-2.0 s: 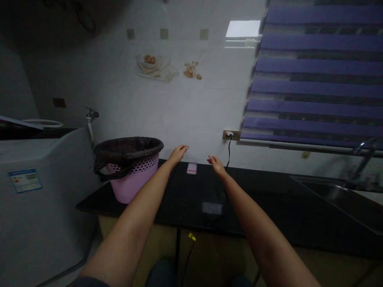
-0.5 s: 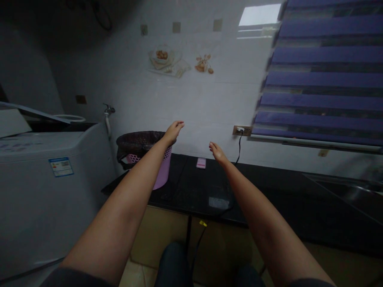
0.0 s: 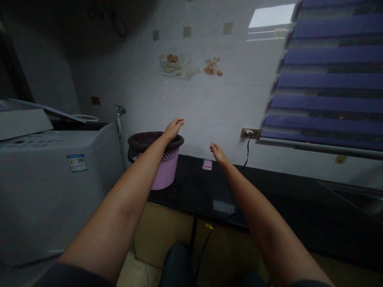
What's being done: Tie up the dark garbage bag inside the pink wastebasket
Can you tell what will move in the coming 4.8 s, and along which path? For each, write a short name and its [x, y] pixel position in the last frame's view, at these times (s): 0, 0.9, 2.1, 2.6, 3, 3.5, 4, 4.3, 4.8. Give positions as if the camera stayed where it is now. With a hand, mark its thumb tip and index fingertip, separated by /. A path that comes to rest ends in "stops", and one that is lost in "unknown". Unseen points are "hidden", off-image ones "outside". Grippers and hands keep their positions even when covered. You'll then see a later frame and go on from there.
pink plastic wastebasket: [160, 164] [160, 164] [160, 164] [160, 164] [160, 164] [160, 164] [156, 159] stops
left hand: [183, 121]/[185, 120] [165, 120]/[168, 119] [135, 122]/[140, 122] [126, 128]/[128, 127] [126, 133]/[126, 134] [132, 136]/[132, 137] [136, 135]/[133, 138] [140, 133]/[138, 136] [139, 134]/[138, 136]
right hand: [210, 143]/[209, 143] [199, 143]/[197, 142] [185, 143]/[185, 142] [181, 142]/[183, 141] [180, 140]/[183, 142] [179, 141]/[182, 143] stops

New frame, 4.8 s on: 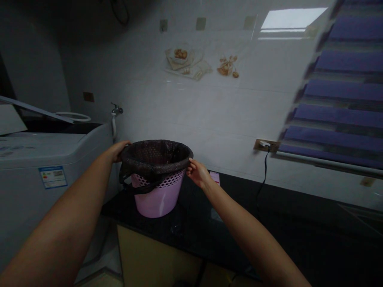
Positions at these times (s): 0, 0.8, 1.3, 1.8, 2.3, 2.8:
pink plastic wastebasket: [157, 182] [157, 182] [159, 178] [162, 177] [167, 177] [173, 176]
dark garbage bag: [157, 155] [155, 155] [158, 153] [161, 151] [167, 149] [173, 149]
left hand: [135, 144]/[134, 147] [134, 142]/[131, 146] [133, 140]/[133, 143] [134, 139]/[135, 140] [138, 136]/[139, 138] [145, 135]/[145, 138]
right hand: [188, 158]/[192, 163] [189, 158]/[192, 163] [192, 158]/[196, 162] [198, 156]/[203, 161] [204, 154]/[206, 158] [211, 155]/[214, 159]

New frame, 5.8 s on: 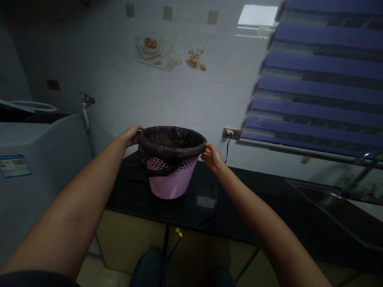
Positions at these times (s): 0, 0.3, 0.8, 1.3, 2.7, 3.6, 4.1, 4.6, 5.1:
pink plastic wastebasket: [171, 166] [174, 168] [178, 170] [179, 171] [187, 175] stops
dark garbage bag: [172, 140] [175, 142] [180, 144] [181, 146] [190, 151] [192, 153] stops
left hand: [144, 131]/[144, 132] [147, 133]/[148, 133] [152, 134]/[153, 134] [153, 135]/[154, 135] [164, 140]/[164, 141] [166, 142]/[166, 144] [166, 142]/[163, 146] unknown
right hand: [205, 145]/[207, 147] [208, 146]/[210, 149] [212, 148]/[213, 150] [214, 149]/[215, 152] [222, 151]/[223, 157] unknown

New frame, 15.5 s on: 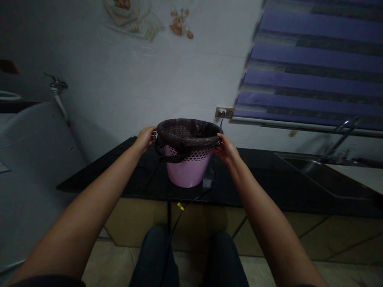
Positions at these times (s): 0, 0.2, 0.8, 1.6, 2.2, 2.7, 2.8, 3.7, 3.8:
right hand: [217, 133]/[220, 139] [217, 134]/[220, 139] [216, 133]/[220, 140] [216, 134]/[219, 141] [217, 132]/[221, 143] [222, 136]/[221, 146] stops

